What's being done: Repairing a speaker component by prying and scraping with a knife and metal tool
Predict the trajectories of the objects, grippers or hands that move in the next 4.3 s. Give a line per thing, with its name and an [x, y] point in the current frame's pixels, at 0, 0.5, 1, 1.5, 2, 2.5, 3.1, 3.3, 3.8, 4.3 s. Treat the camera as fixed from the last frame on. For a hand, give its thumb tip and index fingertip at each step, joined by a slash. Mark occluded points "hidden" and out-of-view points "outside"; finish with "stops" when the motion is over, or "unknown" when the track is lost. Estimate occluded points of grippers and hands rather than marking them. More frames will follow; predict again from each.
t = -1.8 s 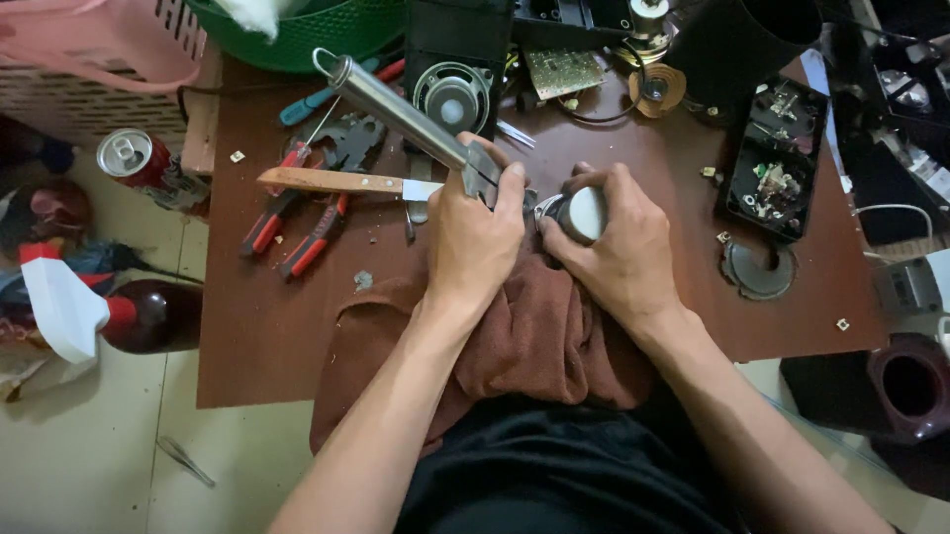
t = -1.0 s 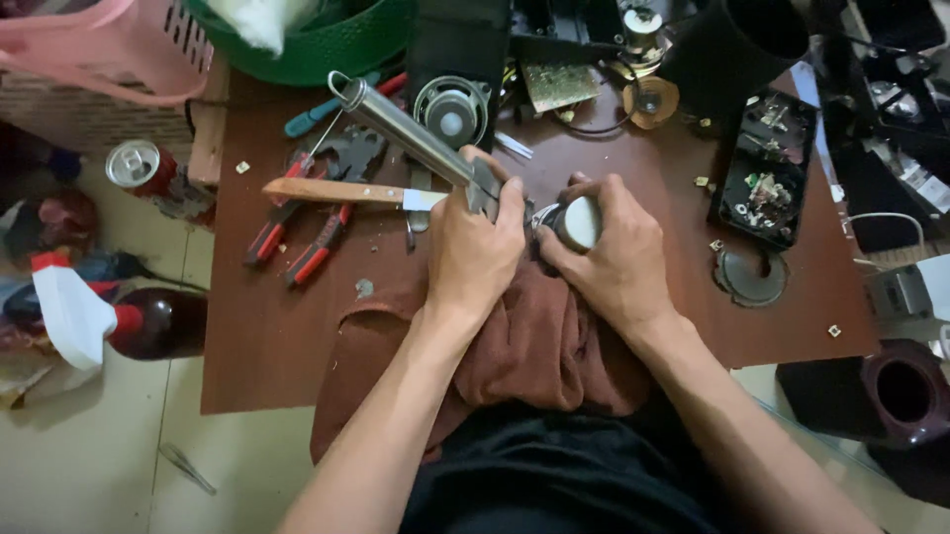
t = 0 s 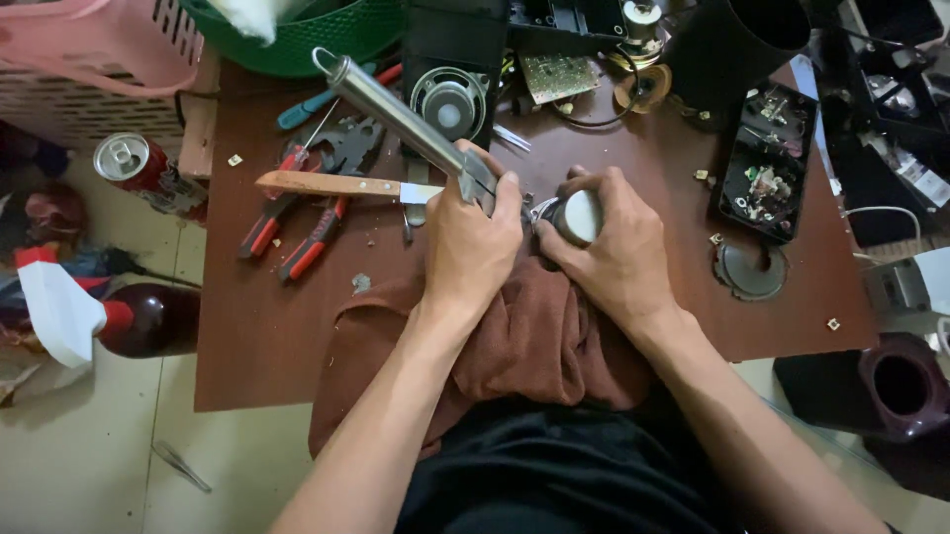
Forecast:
steel peeler tool with tubular handle: [444, 154] [411, 171] [321, 183] [353, 169] [373, 134] stops
wooden-handled knife: [392, 190] [392, 190] [392, 190] [392, 190] [392, 190] [381, 184] [403, 222] [418, 252] [402, 221] [398, 206]
left hand: [513, 177]/[507, 177] [488, 179]/[485, 187] [390, 182]/[410, 214] [406, 165]/[425, 223] [425, 131]/[424, 157] [416, 160]/[421, 202] [455, 228]/[447, 207] [474, 236]/[485, 224] [513, 210]/[503, 212] [522, 209]/[498, 217]
right hand: [537, 225]/[574, 196] [542, 229]/[590, 188] [533, 245]/[589, 195] [533, 241]/[587, 193] [536, 238]/[584, 194] stops

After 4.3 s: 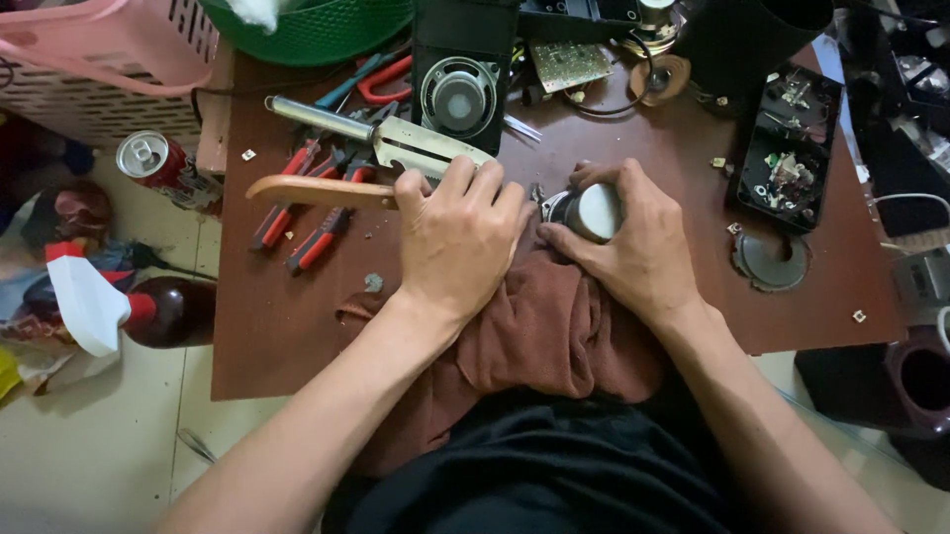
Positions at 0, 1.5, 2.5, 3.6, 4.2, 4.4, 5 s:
wooden-handled knife: [401, 197] [399, 219] [371, 174] [420, 200] [381, 217] [378, 210] [371, 203]
small speaker driver with silver magnet: [588, 212] [646, 220] [600, 214] [607, 219] [643, 203] [566, 184] [572, 200]
black plastic housing with mounted speaker: [463, 68] [463, 68] [463, 56] [505, 124] [494, 127] stops
left hand: [529, 200]/[504, 208] [529, 202]/[499, 206] [486, 126]/[439, 80] [556, 180]/[503, 150] [477, 194]/[459, 160] [484, 205]/[462, 162] [500, 181]/[466, 188]
right hand: [546, 226]/[587, 192] [619, 200]/[667, 186] [552, 219]/[606, 164] [575, 233]/[621, 184] [607, 211]/[663, 167] [526, 209]/[583, 141] [527, 215]/[570, 157]

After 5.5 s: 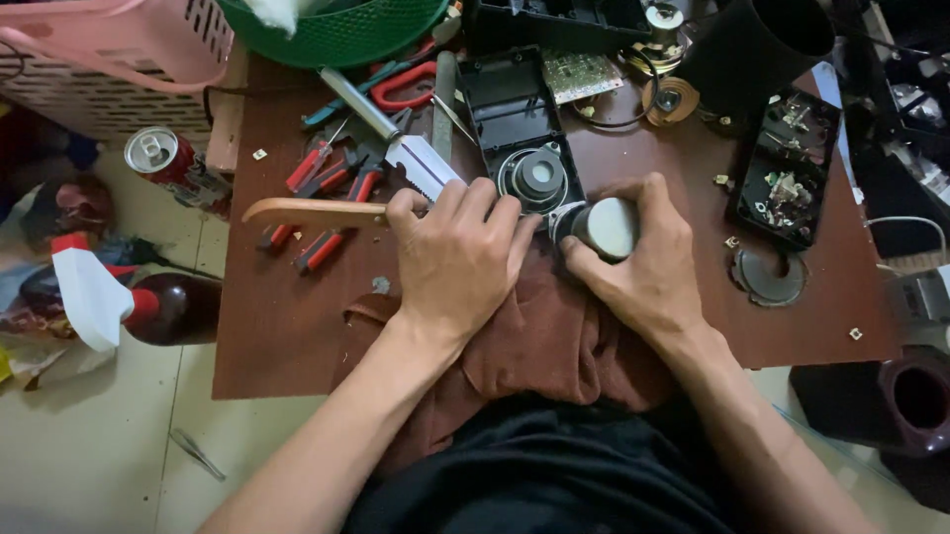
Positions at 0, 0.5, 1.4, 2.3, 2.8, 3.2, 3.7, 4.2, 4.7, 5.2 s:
wooden-handled knife: [398, 215] [405, 193] [402, 186] [406, 165] [412, 180] [477, 185] [415, 213] [419, 206] stops
small speaker driver with silver magnet: [600, 228] [594, 224] [595, 224] [595, 223] [611, 218] [657, 243] [609, 247] [606, 243] stops
black plastic housing with mounted speaker: [521, 136] [521, 136] [521, 136] [521, 136] [521, 136] [546, 149] stops
left hand: [537, 211]/[506, 221] [534, 203]/[514, 210] [539, 200]/[514, 209] [536, 205]/[512, 204] [553, 206]/[528, 203] [596, 206]/[602, 181] [542, 214]/[521, 232] stops
right hand: [568, 244]/[609, 196] [561, 238]/[602, 194] [563, 242]/[603, 196] [560, 239]/[600, 193] [579, 229]/[619, 185] [621, 240]/[672, 212] [579, 258]/[619, 215] [578, 257]/[618, 211] [574, 257]/[613, 212] [574, 257]/[607, 212]

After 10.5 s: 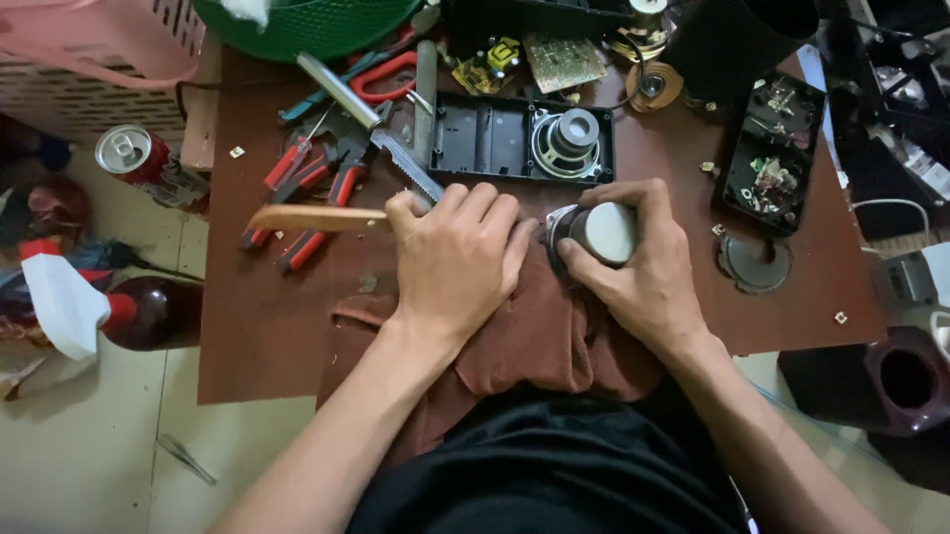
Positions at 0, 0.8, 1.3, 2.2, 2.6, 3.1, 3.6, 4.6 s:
wooden-handled knife: [398, 221] [435, 241] [655, 235] [522, 297] [451, 258] [403, 272] [409, 266] [426, 248]
left hand: [529, 219]/[508, 223] [485, 187]/[517, 193] [510, 224]/[530, 193] [536, 233]/[506, 208] [511, 224]/[538, 210] [525, 244]/[504, 255] [509, 248]/[505, 256] [539, 215]/[527, 222]
right hand: [565, 246]/[606, 203] [564, 247]/[612, 205] [563, 244]/[611, 201] [561, 249]/[606, 204] [566, 249]/[622, 210] [571, 254]/[629, 221] [564, 255]/[619, 220] [561, 248]/[612, 215]

